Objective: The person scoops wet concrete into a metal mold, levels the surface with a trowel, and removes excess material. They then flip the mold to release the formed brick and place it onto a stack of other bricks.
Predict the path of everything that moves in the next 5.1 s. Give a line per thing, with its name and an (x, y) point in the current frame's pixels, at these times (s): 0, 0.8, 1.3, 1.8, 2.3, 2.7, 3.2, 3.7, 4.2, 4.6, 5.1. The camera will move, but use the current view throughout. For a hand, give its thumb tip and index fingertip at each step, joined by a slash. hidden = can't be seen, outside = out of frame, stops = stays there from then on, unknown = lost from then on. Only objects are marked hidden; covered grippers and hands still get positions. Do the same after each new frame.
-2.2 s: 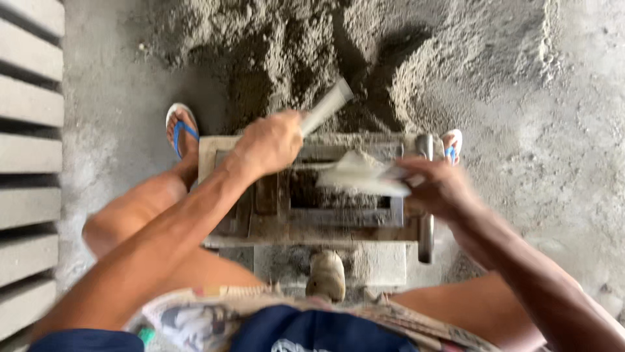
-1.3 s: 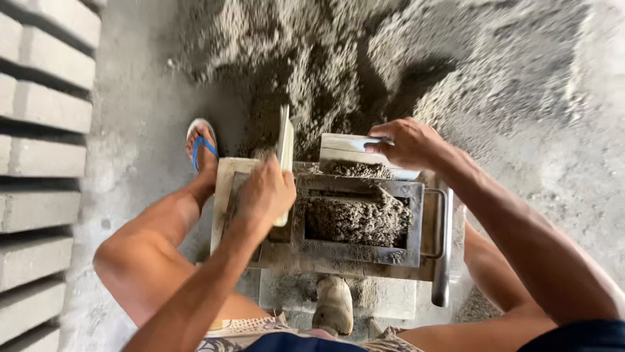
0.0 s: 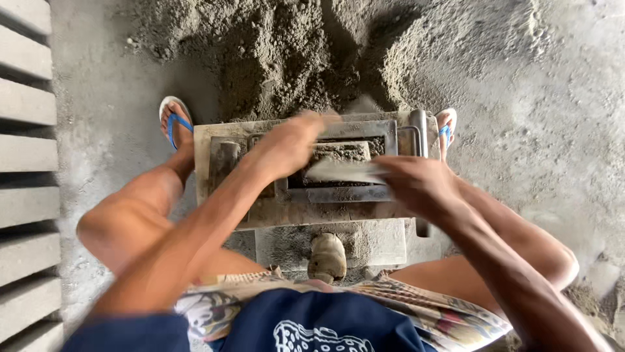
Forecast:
wide flat scoop plate: (347, 172) (357, 69) (329, 71) stops
steel pipe: (421, 161) (421, 161) (421, 161) (421, 161) (421, 161) (421, 161) (421, 167) (421, 172) (442, 203) (425, 202) (434, 192)
wooden tamper block with handle: hidden hidden hidden hidden (184, 274) (154, 255) (251, 145) (355, 141) (356, 143) (347, 154) (339, 153)
left hand: (303, 154)/(323, 136) (295, 66)/(285, 61) (250, 150)/(257, 146) (145, 151)/(152, 157) (190, 268)/(183, 260) (165, 258)/(150, 252) (288, 151)/(269, 117) (385, 155)/(369, 130) (388, 162)/(369, 130) (379, 171)/(358, 144) (371, 164)/(357, 144)
right hand: (384, 179)/(375, 172) (369, 56)/(377, 59) (407, 157)/(411, 149) (265, 130)/(280, 140) (162, 259)/(143, 245) (91, 224)/(113, 222) (394, 129)/(397, 120) (412, 159)/(424, 154) (432, 164)/(423, 181) (420, 166)/(405, 184) (427, 162)/(409, 178)

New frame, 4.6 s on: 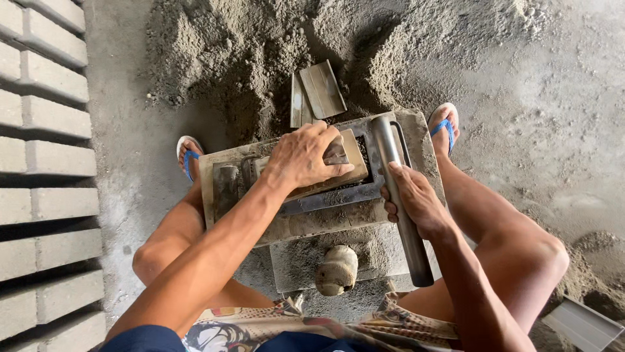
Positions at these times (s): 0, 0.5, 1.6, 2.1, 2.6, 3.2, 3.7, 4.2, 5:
steel pipe: (402, 200) (411, 192) (343, 212) (343, 215) (348, 222) (394, 199) (387, 165) (391, 180) (391, 180)
wooden tamper block with handle: (320, 163) (323, 160) (303, 176) (306, 176) (310, 179) (309, 176) (310, 175) (95, 229) (78, 350)
left hand: (353, 175)/(332, 152) (357, 170)/(340, 152) (303, 210)/(289, 161) (305, 204)/(286, 161) (304, 210)/(288, 164) (329, 202)/(315, 158) (338, 182)/(324, 162) (179, 201)/(152, 177) (146, 222)/(141, 210)
right hand: (393, 165)/(384, 185) (400, 159)/(388, 178) (327, 190)/(329, 209) (327, 190)/(331, 213) (332, 192)/(331, 215) (395, 199)/(381, 199) (383, 188)/(381, 163) (184, 197)/(157, 174) (112, 248)/(104, 237)

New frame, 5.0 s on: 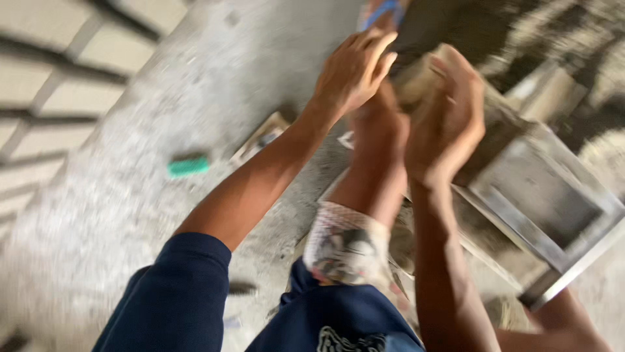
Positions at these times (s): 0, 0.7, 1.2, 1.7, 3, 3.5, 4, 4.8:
gray rectangular trowel: outside outside outside outside outside outside outside (412, 337)
left hand: (384, 69)/(385, 48) outside outside outside outside outside outside outside
right hand: (415, 89)/(427, 71) outside outside outside outside outside outside (407, 340)/(387, 342)

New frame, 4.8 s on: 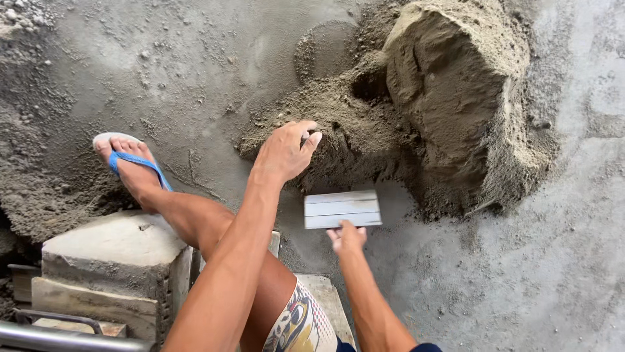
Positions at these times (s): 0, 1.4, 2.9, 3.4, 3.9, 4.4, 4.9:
gray rectangular trowel: (342, 209) outside outside outside outside outside outside
left hand: (319, 136)/(317, 130) outside outside outside outside outside outside
right hand: (342, 227)/(363, 229) outside outside outside outside outside outside

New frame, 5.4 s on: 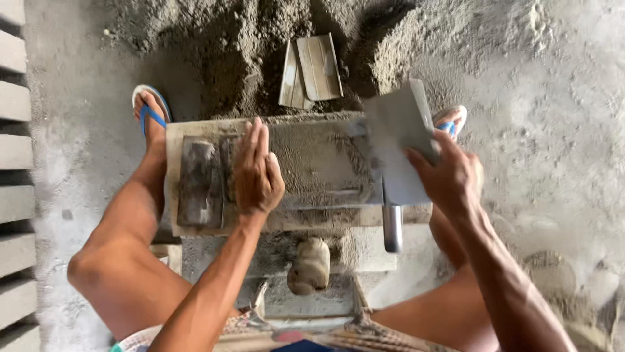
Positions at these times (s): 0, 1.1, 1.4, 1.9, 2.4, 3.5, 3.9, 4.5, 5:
steel pipe: (392, 210) (392, 210) (392, 210) (392, 210) (392, 210) (392, 210) (392, 210) (392, 210) (405, 184)
gray rectangular trowel: (402, 142) (374, 164) (400, 139) (363, 160) outside (525, 337) stops
dark metal press plate with handle: (200, 183) (200, 183) (200, 183) (200, 183) (200, 183) (200, 183) (207, 172) (225, 168) (322, 166)
left hand: (273, 158)/(269, 129) (274, 158)/(271, 130) (273, 160)/(273, 130) (269, 161)/(272, 131) (607, 282)/(606, 274) (379, 198)/(382, 188) (214, 179)/(185, 179) (234, 182)/(208, 168) (338, 192)/(326, 161)
right hand: (398, 159)/(413, 141) (373, 180)/(405, 153) (405, 147)/(422, 139) (366, 172)/(387, 163) outside (388, 200)/(391, 183) (276, 190)/(271, 179) (419, 193)/(418, 194) (411, 188)/(403, 188)

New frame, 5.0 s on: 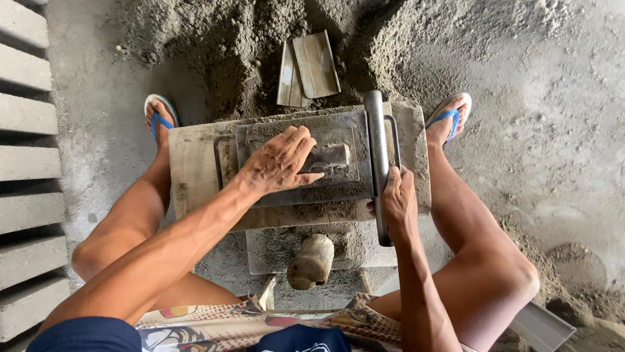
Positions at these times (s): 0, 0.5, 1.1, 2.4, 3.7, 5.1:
steel pipe: (379, 168) (386, 177) (341, 209) (316, 207) (317, 200) (414, 170)
left hand: (322, 182)/(310, 152) (332, 178)/(324, 141) (312, 202)/(293, 140) (289, 203)/(276, 145) (290, 202)/(273, 147) (222, 138)/(228, 153)
right hand: (398, 174)/(393, 175) (394, 190)/(404, 176) (330, 190)/(328, 189) (300, 182)/(302, 202) (304, 185)/(311, 201) (423, 178)/(425, 181)

